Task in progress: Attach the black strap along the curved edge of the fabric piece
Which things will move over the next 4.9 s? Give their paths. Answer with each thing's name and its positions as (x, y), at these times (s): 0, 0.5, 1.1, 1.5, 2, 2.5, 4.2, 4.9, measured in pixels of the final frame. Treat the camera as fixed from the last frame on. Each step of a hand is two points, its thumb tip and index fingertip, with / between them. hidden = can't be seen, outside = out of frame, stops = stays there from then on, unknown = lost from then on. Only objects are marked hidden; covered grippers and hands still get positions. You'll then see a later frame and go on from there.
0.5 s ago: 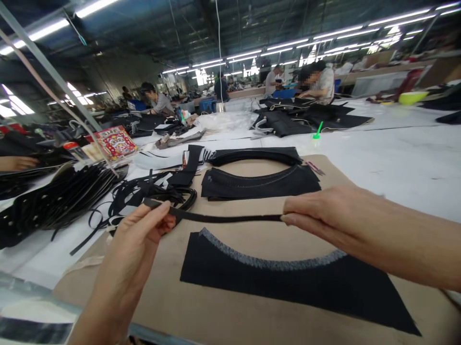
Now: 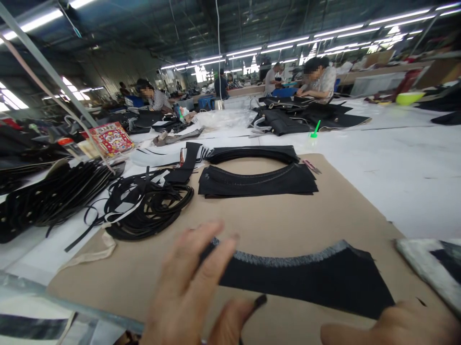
thin black strap: (259, 302) (289, 300) (272, 265) (272, 265) (273, 265) (273, 265) (273, 266) (283, 266)
left hand: (239, 292)/(235, 250) (264, 298)/(272, 310) (254, 260)/(258, 263) (256, 260)/(259, 262) (256, 261)/(259, 262) (257, 261)/(258, 262) (257, 263)/(257, 263) (264, 273)/(283, 268)

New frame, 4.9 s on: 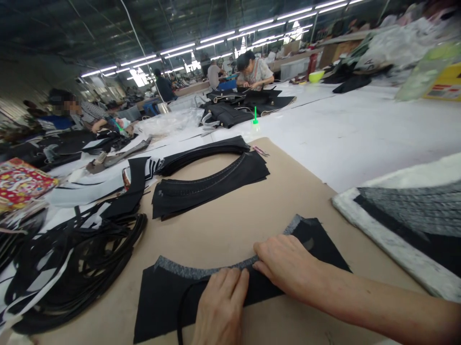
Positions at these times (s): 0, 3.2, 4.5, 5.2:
thin black strap: (249, 270) (258, 262) (231, 275) (221, 279)
left hand: (230, 290)/(248, 273) (256, 284)/(258, 270) (180, 280)/(187, 276) (183, 279)/(185, 268)
right hand: (257, 259)/(264, 263) (282, 254)/(267, 253) (268, 280)/(236, 279) (253, 288)/(221, 283)

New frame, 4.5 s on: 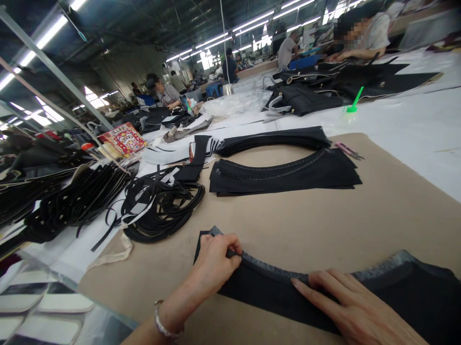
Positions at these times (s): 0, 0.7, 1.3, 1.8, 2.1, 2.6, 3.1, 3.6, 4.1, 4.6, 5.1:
thin black strap: (290, 281) (278, 279) (250, 265) (244, 262) (277, 280) (278, 280) (281, 280) (283, 282) (285, 285) (279, 281) (277, 280)
curved black fabric piece with grey edge: (310, 305) (310, 305) (310, 305) (310, 305) (310, 305) (310, 305) (310, 305) (310, 305) (291, 292) (285, 291) (285, 291)
left hand: (234, 258)/(241, 258) (235, 258)/(239, 249) (223, 243)/(225, 243) (222, 243)/(223, 236) (219, 242)/(218, 233) (213, 236)/(217, 231) (211, 235)/(217, 231) (204, 237)/(218, 237) (212, 237)/(219, 236) (213, 236)/(220, 241) (209, 236)/(220, 241)
right hand: (340, 313)/(293, 287) (321, 312)/(279, 284) (278, 293)/(252, 268) (262, 285)/(243, 263) (247, 277)/(229, 254) (246, 275)/(230, 255) (245, 273)/(230, 253) (244, 269)/(229, 251) (229, 245)/(226, 240) (230, 247)/(223, 246) (235, 254)/(221, 251)

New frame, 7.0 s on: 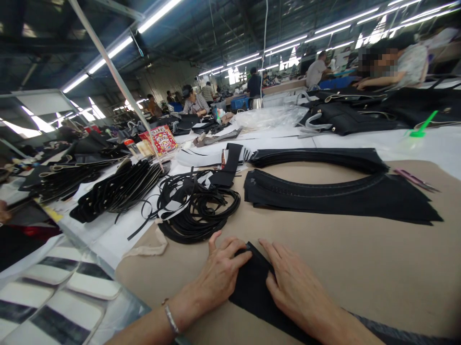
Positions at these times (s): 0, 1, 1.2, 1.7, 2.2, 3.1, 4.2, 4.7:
curved black fabric piece with grey edge: (342, 334) outside outside outside outside outside outside outside
left hand: (234, 260)/(255, 257) (264, 263)/(280, 265) (265, 266)/(282, 273) (262, 281)/(290, 281) (267, 290)/(297, 291) (291, 314)/(323, 310) outside/(342, 333) outside
right hand: (273, 271)/(257, 243) (287, 279)/(282, 279) (291, 282)/(284, 281) (309, 298)/(296, 299) (322, 307)/(310, 314) (365, 337)/outside (349, 343)/outside outside

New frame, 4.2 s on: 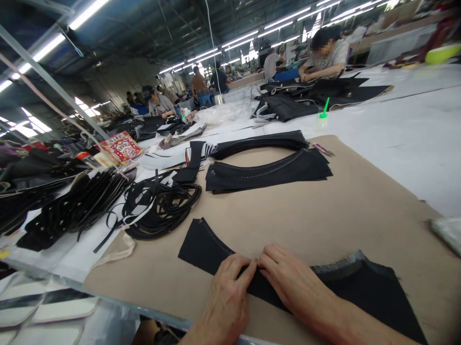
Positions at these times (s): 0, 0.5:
left hand: (242, 280)/(260, 262) (244, 281)/(267, 268)
right hand: (266, 267)/(259, 273) (289, 275)/(287, 288)

